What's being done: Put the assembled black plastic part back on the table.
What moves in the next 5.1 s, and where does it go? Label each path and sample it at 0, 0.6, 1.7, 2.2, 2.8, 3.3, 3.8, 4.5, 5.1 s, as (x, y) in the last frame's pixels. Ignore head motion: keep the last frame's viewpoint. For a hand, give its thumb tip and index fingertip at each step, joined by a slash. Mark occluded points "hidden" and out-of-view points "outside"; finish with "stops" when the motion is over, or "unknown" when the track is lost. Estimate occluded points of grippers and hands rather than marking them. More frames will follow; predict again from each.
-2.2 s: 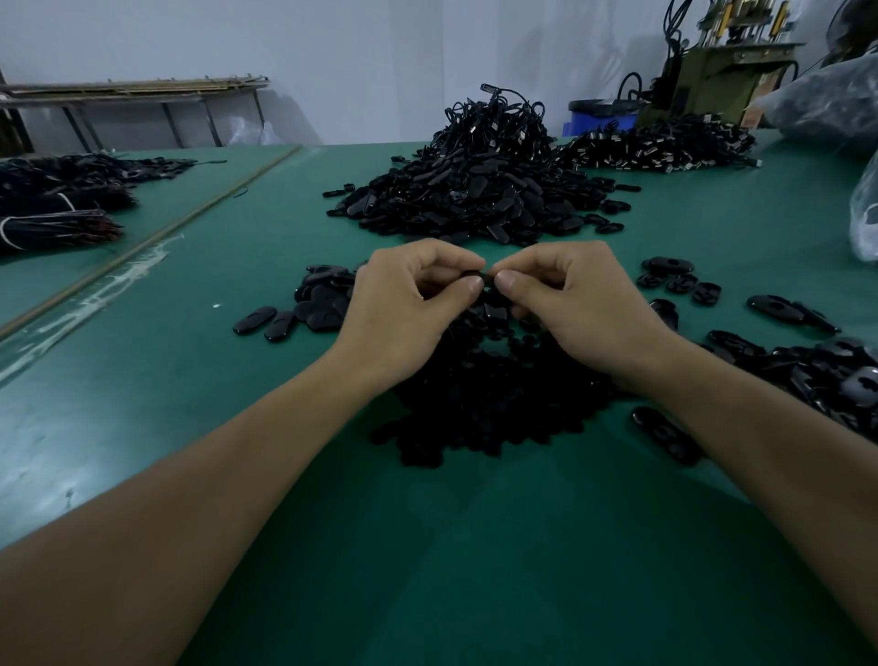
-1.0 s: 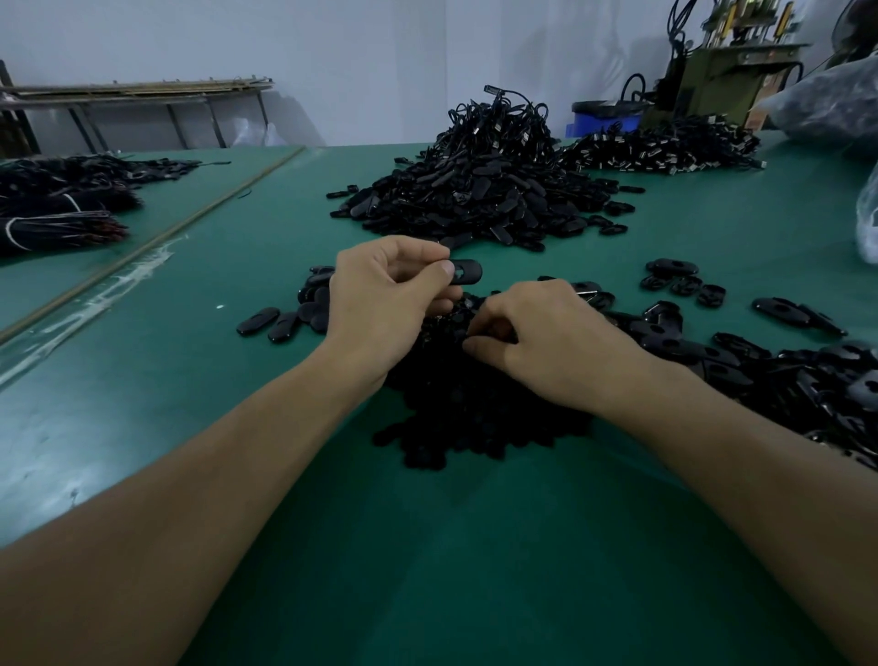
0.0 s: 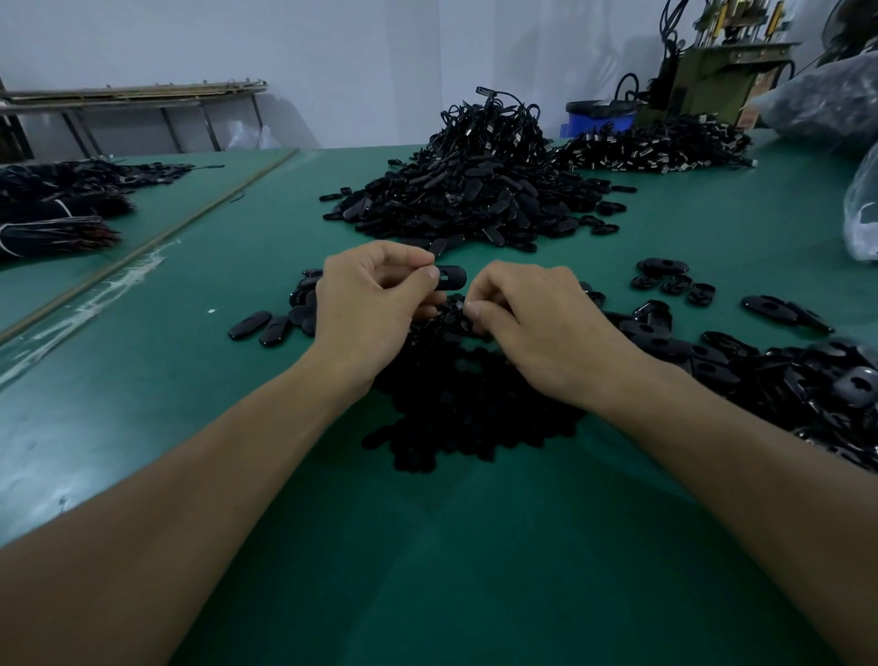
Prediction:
black oval plastic switch housing: (443, 277) (453, 282) (475, 278) (474, 276) (477, 278) (478, 278) (475, 277) (475, 274) (477, 281)
left hand: (431, 272)/(432, 266) (440, 276)/(438, 270) (477, 289)/(475, 273) (475, 287)/(478, 271) (478, 291)/(478, 272) (476, 292)/(476, 274) (478, 289)/(476, 269) (471, 285)/(465, 264) (478, 294)/(473, 275)
right hand: (467, 300)/(469, 318) (476, 310)/(462, 311) (489, 275)/(485, 272) (488, 275)/(482, 271) (491, 273)/(488, 271) (486, 281)/(488, 279) (482, 283)/(485, 278) (481, 281)/(484, 266) (491, 286)/(495, 282)

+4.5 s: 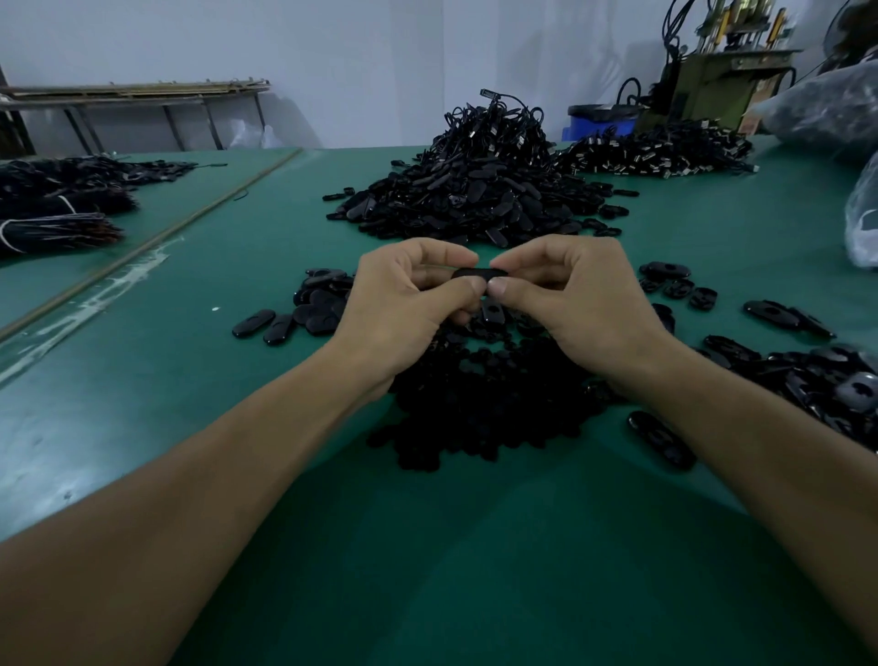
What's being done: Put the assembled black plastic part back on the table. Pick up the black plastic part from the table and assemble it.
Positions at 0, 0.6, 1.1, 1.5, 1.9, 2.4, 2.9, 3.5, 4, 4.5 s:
black oval plastic switch housing: hidden hidden hidden hidden hidden (486, 283) (478, 276) (460, 273) (454, 282) (470, 282)
left hand: (477, 287)/(470, 265) (483, 296)/(478, 276) (473, 300)/(466, 287) (382, 254)/(387, 238) (376, 272)/(374, 262) (482, 293)/(481, 279) (468, 274)/(463, 268) (447, 263)/(449, 270) (442, 272)/(448, 266) (453, 282)/(462, 264)
right hand: (487, 283)/(490, 268) (496, 288)/(500, 284) (491, 288)/(493, 288) (485, 302)/(483, 313) (495, 321)/(485, 295) (488, 291)/(467, 279) (489, 277)/(490, 277) (468, 330)/(474, 333) (478, 297)/(467, 301) (491, 289)/(487, 276)

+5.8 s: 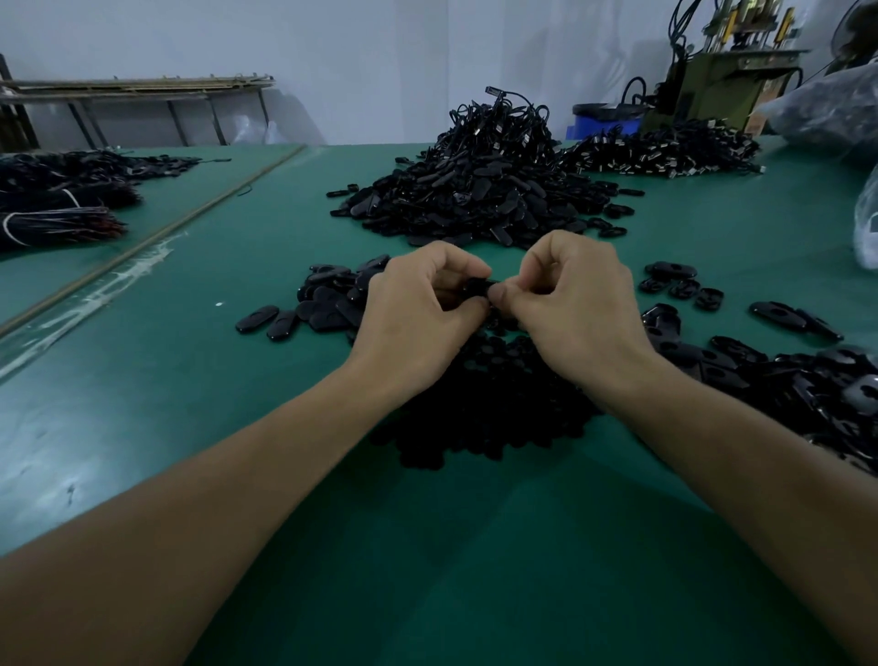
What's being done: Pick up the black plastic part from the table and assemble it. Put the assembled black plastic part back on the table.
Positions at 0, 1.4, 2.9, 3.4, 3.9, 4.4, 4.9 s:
black oval plastic switch housing: hidden hidden (489, 288) (489, 276) (464, 275) (456, 276) (485, 273)
left hand: (485, 302)/(489, 276) (478, 305)/(476, 283) (467, 268)/(471, 263) (466, 275)/(469, 268) (448, 270)/(453, 262) (443, 277)/(444, 266) (472, 281)/(473, 267)
right hand: (490, 287)/(518, 288) (484, 298)/(484, 292) (506, 276)/(500, 303) (506, 264)/(503, 264) (465, 347)/(481, 347) (486, 302)/(481, 310) (505, 268)/(504, 263)

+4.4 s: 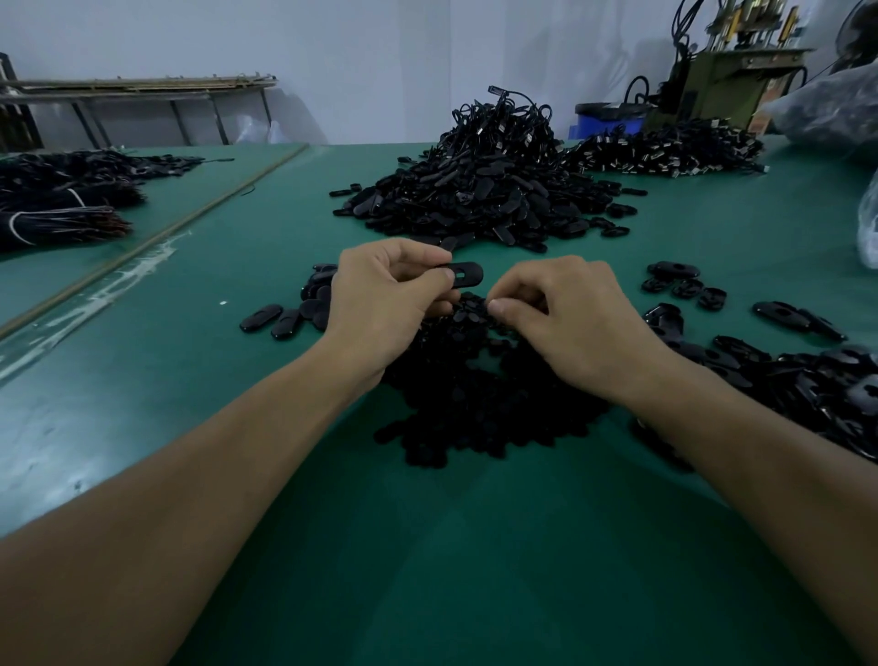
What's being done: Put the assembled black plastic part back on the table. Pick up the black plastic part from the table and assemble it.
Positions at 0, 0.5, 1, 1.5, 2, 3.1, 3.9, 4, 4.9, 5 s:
black oval plastic switch housing: (460, 275) (489, 272) (489, 275) (480, 277) (481, 277) (485, 284) hidden hidden hidden hidden
left hand: (447, 276)/(447, 265) (475, 281)/(476, 266) (487, 284)/(486, 269) (475, 286)/(483, 273) (477, 285)/(475, 267) (484, 300)/(478, 281) (385, 261)/(384, 254) (384, 264)/(383, 257) (476, 282)/(476, 266) (471, 279)/(472, 264)
right hand: (489, 301)/(484, 309) (508, 267)/(508, 262) (500, 270)/(499, 272) (494, 280)/(486, 272) (495, 274)/(485, 252) (497, 291)/(504, 291) (517, 299)/(528, 304) (517, 300)/(521, 306) (505, 275)/(496, 272) (509, 279)/(500, 278)

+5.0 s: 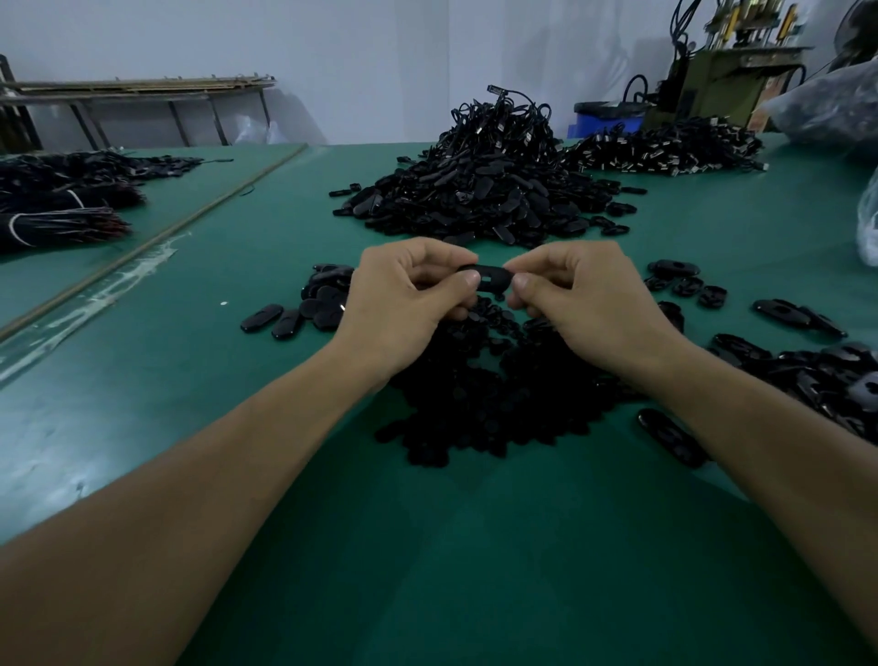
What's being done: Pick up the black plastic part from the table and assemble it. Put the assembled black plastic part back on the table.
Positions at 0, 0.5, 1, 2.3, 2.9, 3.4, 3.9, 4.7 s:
black oval plastic switch housing: (486, 277) (461, 273) (461, 282) (471, 283) (491, 279) (482, 280) (485, 281) (490, 284)
left hand: (471, 278)/(472, 263) (449, 270)/(449, 258) (450, 278)/(451, 268) (460, 283)/(462, 270) (485, 285)/(483, 270) (487, 294)/(484, 278) (485, 289)/(482, 266) (488, 298)/(482, 282)
right hand: (510, 278)/(500, 277) (484, 320)/(481, 333) (493, 319)/(486, 327) (499, 285)/(503, 282) (502, 280)/(507, 275) (495, 287)/(490, 280) (500, 282)/(495, 264) (501, 288)/(504, 284)

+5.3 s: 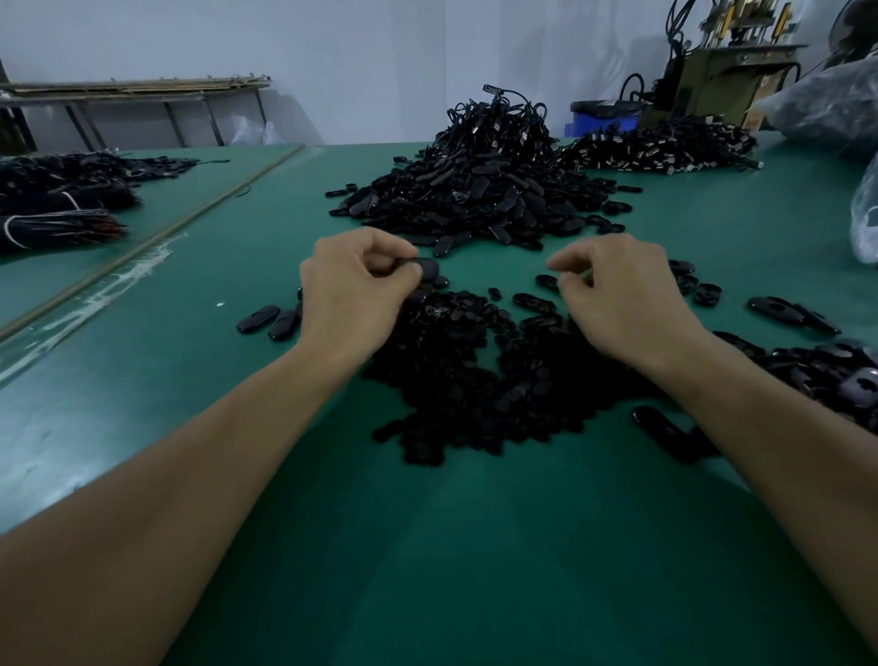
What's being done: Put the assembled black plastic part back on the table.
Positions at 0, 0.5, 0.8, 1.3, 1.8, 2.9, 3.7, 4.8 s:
black oval plastic switch housing: (534, 303) (532, 299) (514, 274) (488, 277) (450, 261) (467, 278) (480, 280) (479, 292)
left hand: (415, 267)/(418, 255) (383, 266)/(384, 260) (416, 249)/(424, 253) (471, 277)/(474, 260) (456, 263)/(456, 235) (456, 276)/(461, 257) (470, 283)/(474, 261) (484, 310)/(494, 274)
right hand: (565, 267)/(545, 259) (537, 296)/(542, 310) (528, 267)/(529, 297) (497, 279)/(494, 271) (488, 310)/(480, 308) (492, 298)/(489, 274) (503, 293)/(499, 289) (492, 294)/(497, 286)

